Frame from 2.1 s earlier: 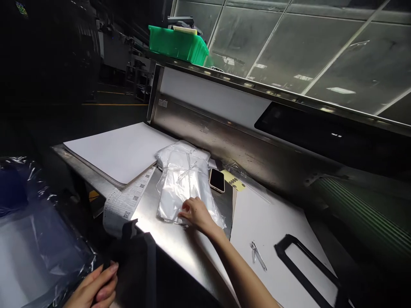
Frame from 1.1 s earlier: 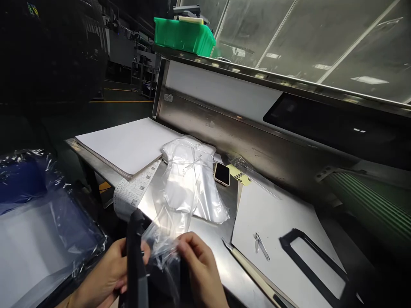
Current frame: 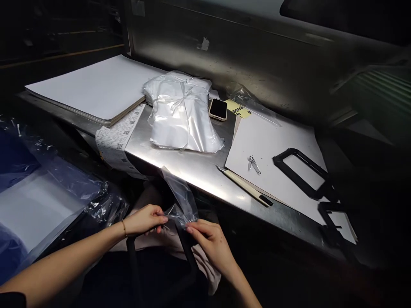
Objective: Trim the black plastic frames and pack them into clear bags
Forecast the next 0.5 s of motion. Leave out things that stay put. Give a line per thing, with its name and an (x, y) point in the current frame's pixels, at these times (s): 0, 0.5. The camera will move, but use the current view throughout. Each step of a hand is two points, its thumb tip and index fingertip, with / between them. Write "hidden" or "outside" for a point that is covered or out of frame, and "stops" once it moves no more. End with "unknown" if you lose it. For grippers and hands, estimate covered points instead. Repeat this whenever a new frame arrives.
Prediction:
black plastic frame: (161, 261) (149, 251)
clear plastic bag: (180, 204) (177, 233)
left hand: (168, 217)/(167, 221) (152, 217)/(146, 232)

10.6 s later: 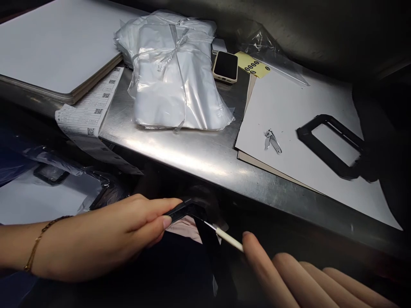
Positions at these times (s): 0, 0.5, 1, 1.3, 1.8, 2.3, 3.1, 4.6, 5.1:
black plastic frame: (183, 240) (177, 237) (177, 226) (180, 225) (174, 222) (163, 215) (103, 202) (180, 235) (153, 232)
clear plastic bag: hidden hidden hidden hidden hidden hidden (159, 95) (198, 231) (194, 224)
cream-handled craft knife: hidden hidden (273, 167) (284, 177) stops
left hand: (158, 221)/(177, 204) (164, 211)/(178, 199) (177, 198)/(187, 206) (183, 196)/(179, 220) (174, 199)/(172, 222) (157, 192)/(169, 177) (80, 183)/(82, 198) (159, 230)/(156, 229) (142, 225)/(154, 199)

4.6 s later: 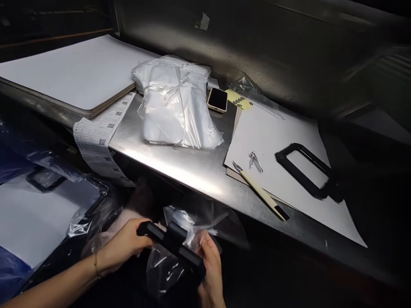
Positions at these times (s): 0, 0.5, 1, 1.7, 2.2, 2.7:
black plastic frame: (172, 246) (147, 239) (154, 252) (149, 248) (132, 259) (144, 229)
clear plastic bag: (189, 244) (186, 237) (181, 227) (180, 232) (156, 238) (149, 229)
left hand: (153, 239)/(150, 237) (138, 231)/(151, 208) (175, 221)/(173, 226) (155, 226)/(156, 209) (132, 220)/(132, 230) (128, 219)/(124, 244)
right hand: (199, 229)/(194, 233) (212, 205)/(207, 212) (180, 216)/(181, 224) (147, 270)/(140, 252) (148, 282)/(142, 264) (165, 234)/(161, 227)

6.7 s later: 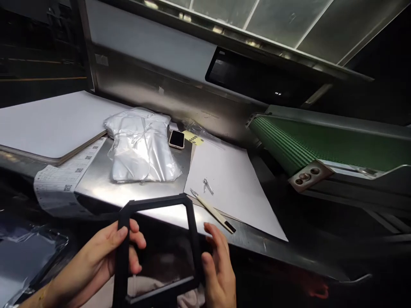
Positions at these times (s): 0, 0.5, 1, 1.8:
black plastic frame: (161, 250) (169, 264) (116, 264) (141, 269)
left hand: (135, 226)/(141, 228) (126, 235)/(135, 220) (105, 273)/(107, 253) (102, 295)/(114, 261)
right hand: (202, 252)/(202, 228) (196, 270)/(178, 270) (206, 222)/(204, 218) (206, 192)/(208, 194)

